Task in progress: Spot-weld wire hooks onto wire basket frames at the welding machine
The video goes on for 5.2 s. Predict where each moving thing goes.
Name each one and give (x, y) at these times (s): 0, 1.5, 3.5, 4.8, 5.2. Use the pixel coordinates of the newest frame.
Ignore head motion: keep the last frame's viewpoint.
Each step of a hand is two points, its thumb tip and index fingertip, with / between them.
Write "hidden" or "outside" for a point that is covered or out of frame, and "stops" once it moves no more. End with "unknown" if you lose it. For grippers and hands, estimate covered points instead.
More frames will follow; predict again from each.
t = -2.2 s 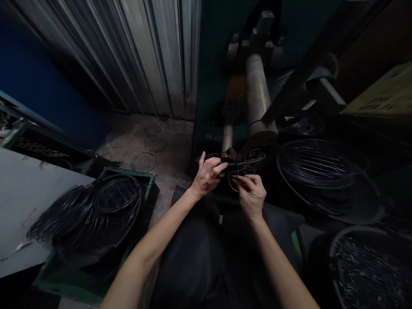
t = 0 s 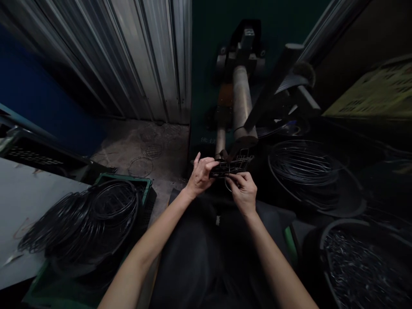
round wire basket frame: (223, 168) (226, 166) (230, 191) (221, 180) (222, 180)
left hand: (215, 174)/(218, 164) (218, 176)/(216, 164) (206, 198)/(207, 181) (205, 187)/(203, 168) (206, 188)/(204, 168)
right hand: (228, 177)/(227, 175) (227, 176)/(226, 176) (344, 273)/(347, 281) (246, 158)/(242, 159) (247, 159)/(243, 159)

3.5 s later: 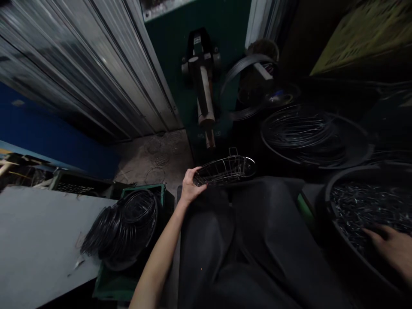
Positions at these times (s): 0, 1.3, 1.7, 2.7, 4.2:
round wire basket frame: (223, 172) (212, 164) (213, 164) (212, 162) (213, 167)
small wire hook: hidden (225, 143) (226, 142) (225, 137) (210, 143)
left hand: (205, 183)/(201, 168) (201, 174)/(197, 159) (202, 174)/(197, 159) (202, 171)/(196, 152) (198, 158)/(198, 146)
right hand: (358, 221)/(365, 229) (225, 140)/(225, 142) (226, 141)/(226, 142) (223, 136)/(225, 139) (208, 142)/(213, 142)

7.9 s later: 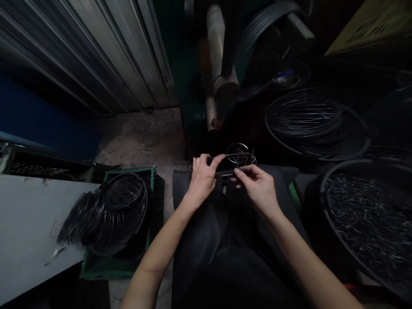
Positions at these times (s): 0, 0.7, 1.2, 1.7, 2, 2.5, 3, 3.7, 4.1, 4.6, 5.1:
round wire basket frame: (225, 170) (216, 157) (216, 151) (214, 140) (214, 136) (214, 133) (214, 133) (214, 137) (214, 135) stops
small wire hook: (229, 175) (222, 160) (221, 155) (219, 146) (218, 142) (218, 140) (218, 140) (221, 142) (219, 142) stops
left hand: (210, 175)/(224, 156) (203, 167)/(216, 148) (203, 163)/(214, 146) (201, 152)/(211, 137) (201, 149)/(211, 135) (201, 145)/(210, 132) stops
right hand: (233, 168)/(236, 171) (225, 161)/(225, 163) (224, 158)/(223, 157) (221, 149)/(220, 148) (220, 146)/(220, 144) (219, 143)/(219, 142) (219, 143)/(219, 141) (222, 146)/(224, 140) (221, 144)/(221, 142) (220, 144)/(219, 142) (219, 144)/(217, 143)

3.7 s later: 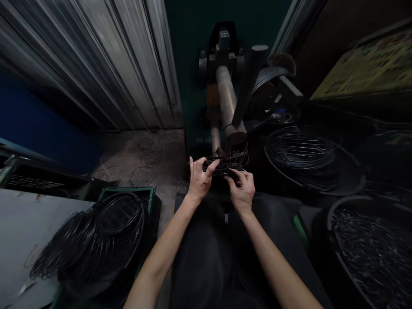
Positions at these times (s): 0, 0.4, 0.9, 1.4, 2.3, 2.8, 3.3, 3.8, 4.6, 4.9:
round wire basket frame: (220, 165) (220, 164) (219, 163) (220, 162) (213, 159) (217, 165) (226, 182) (235, 185) (226, 178) (225, 174)
small wire hook: hidden hidden hidden hidden hidden hidden (350, 243) (258, 204) (233, 184) (229, 180)
left hand: (207, 170)/(217, 160) (207, 170)/(217, 160) (207, 170)/(217, 160) (206, 170)/(217, 160) (209, 173)/(204, 156) (201, 173)/(190, 160) (206, 196)/(197, 175) (213, 197)/(222, 175) (209, 190)/(224, 173) (207, 187)/(221, 171)
right hand: (228, 175)/(229, 169) (227, 173)/(226, 170) (227, 172)/(225, 171) (225, 172)/(223, 171) (241, 181)/(243, 175) unknown

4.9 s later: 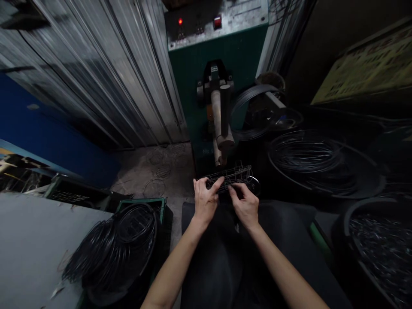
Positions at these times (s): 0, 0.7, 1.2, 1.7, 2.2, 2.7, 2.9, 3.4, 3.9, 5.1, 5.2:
round wire basket frame: (226, 179) (223, 173) (222, 170) (222, 169) (222, 169) (222, 170) (222, 169) (223, 170) (219, 174) (240, 203) (238, 203)
small wire hook: (229, 185) (227, 179) (226, 175) (225, 173) (225, 175) (226, 176) (227, 175) (227, 176) hidden hidden hidden
small wire hook: hidden hidden hidden hidden hidden hidden hidden hidden hidden (246, 216) (239, 208)
left hand: (211, 193)/(221, 176) (212, 187)/(220, 173) (211, 183)/(218, 170) (211, 181)/(217, 168) (211, 182)/(216, 168) (211, 181)/(216, 167) (211, 181)/(216, 168) (212, 181)/(215, 168) (208, 183)/(199, 171) (227, 216)/(228, 194) (227, 215)/(228, 194)
right hand: (230, 188)/(230, 187) (229, 182)/(228, 181) (227, 179)/(226, 177) (227, 177)/(226, 175) (227, 178)/(225, 176) (227, 178)/(226, 177) (227, 178)/(226, 176) (230, 180)/(229, 175) (398, 263)/outside (249, 216)/(250, 218) (238, 207)/(239, 209)

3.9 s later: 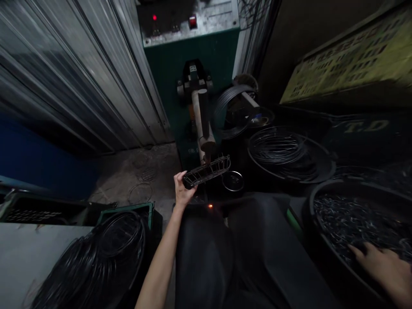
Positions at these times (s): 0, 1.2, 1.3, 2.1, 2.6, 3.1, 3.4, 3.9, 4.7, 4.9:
round wire basket frame: (206, 173) (227, 199) (225, 199) (207, 174) (209, 170) stops
small wire hook: hidden (233, 211) (227, 203) (212, 178) (213, 175) (212, 173) (213, 172) (213, 174) (213, 174) hidden
left hand: (196, 183)/(186, 171) (216, 213)/(216, 191) (216, 212)/(215, 192) (196, 187)/(205, 172) (199, 181)/(206, 169) (200, 180)/(206, 167) (200, 179)/(205, 166) (199, 180)/(204, 166) (202, 179)/(203, 167) (202, 182)/(190, 166)
right hand: (351, 233)/(368, 247) (236, 210)/(237, 212) (226, 203)/(226, 205) (213, 181)/(212, 179) (214, 178)/(213, 175) (214, 175)/(213, 173) (214, 175)/(213, 173) (215, 177)/(215, 173) (214, 177)/(211, 175) (253, 193)/(252, 188)

